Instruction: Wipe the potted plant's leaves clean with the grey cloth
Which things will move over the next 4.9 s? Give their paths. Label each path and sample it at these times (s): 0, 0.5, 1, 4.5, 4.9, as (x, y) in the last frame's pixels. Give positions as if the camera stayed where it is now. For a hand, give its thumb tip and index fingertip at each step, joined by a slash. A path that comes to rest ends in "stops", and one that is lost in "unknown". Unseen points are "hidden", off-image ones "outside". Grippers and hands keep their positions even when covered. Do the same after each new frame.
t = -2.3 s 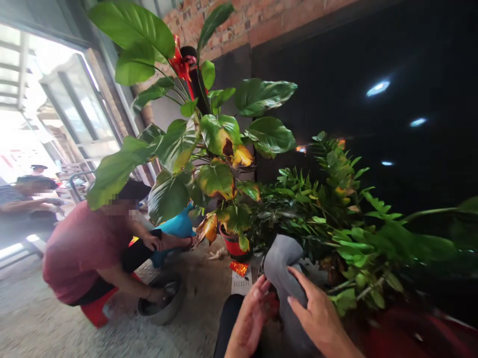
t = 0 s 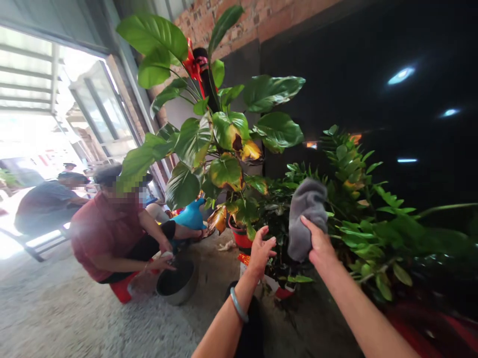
grey cloth: (307, 218) (286, 217) (277, 225) (301, 270) (307, 226)
right hand: (298, 222)/(306, 223) (286, 221)/(288, 222) (272, 229)/(278, 231) (301, 243)/(300, 248) (309, 220)/(310, 224)

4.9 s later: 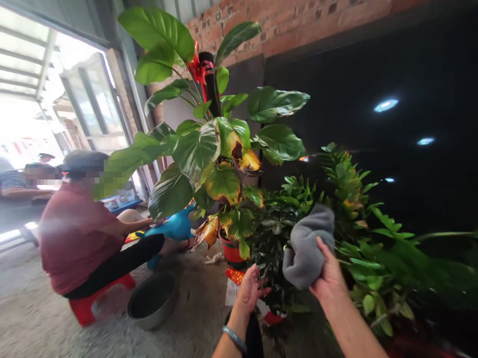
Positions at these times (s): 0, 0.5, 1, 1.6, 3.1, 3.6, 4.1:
grey cloth: (308, 248) (271, 249) (273, 246) (324, 238) (270, 246) (273, 267) (307, 257)
right hand: (311, 241)/(311, 245) (267, 244)/(269, 249) (267, 250)/(269, 250) (316, 235)/(319, 235) (265, 251)/(269, 252) (272, 265)/(275, 263) (306, 251)/(306, 249)

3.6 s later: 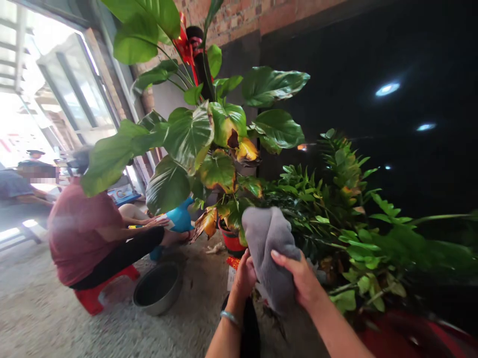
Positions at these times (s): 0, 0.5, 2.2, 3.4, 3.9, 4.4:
grey cloth: (272, 255) (306, 244) (283, 240) (295, 257) (272, 244) (284, 241)
right hand: (270, 253)/(274, 251) (304, 238)/(304, 236) (280, 235)/(282, 240) (297, 243)/(298, 246) (272, 236)/(274, 240) (284, 242)/(286, 242)

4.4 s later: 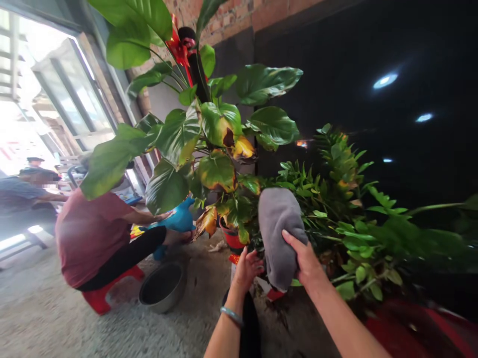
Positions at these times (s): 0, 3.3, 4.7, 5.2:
grey cloth: (282, 237) (352, 219) (322, 289) (321, 288)
left hand: (247, 246)/(257, 250) (346, 227)/(349, 230) (315, 270)/(314, 266) (315, 265)/(316, 264)
right hand: (281, 237)/(283, 237) (353, 253)/(362, 259) (359, 252)/(363, 259) (357, 252)/(361, 258)

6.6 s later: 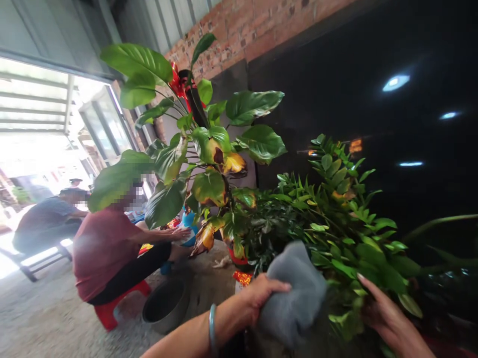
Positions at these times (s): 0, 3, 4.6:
grey cloth: (294, 292) (249, 219) (290, 218)
left hand: (287, 281)/(291, 278) (250, 228)/(250, 228) (292, 222)/(287, 219)

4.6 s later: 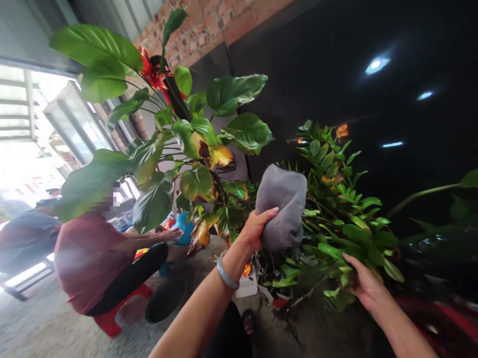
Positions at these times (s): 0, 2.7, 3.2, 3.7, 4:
grey cloth: (282, 207) (245, 229) (250, 215) (275, 205) (296, 277)
left hand: (283, 211)/(279, 208) (249, 234)/(248, 235) (255, 222)/(253, 222) (279, 216)/(273, 213) (294, 269)/(294, 260)

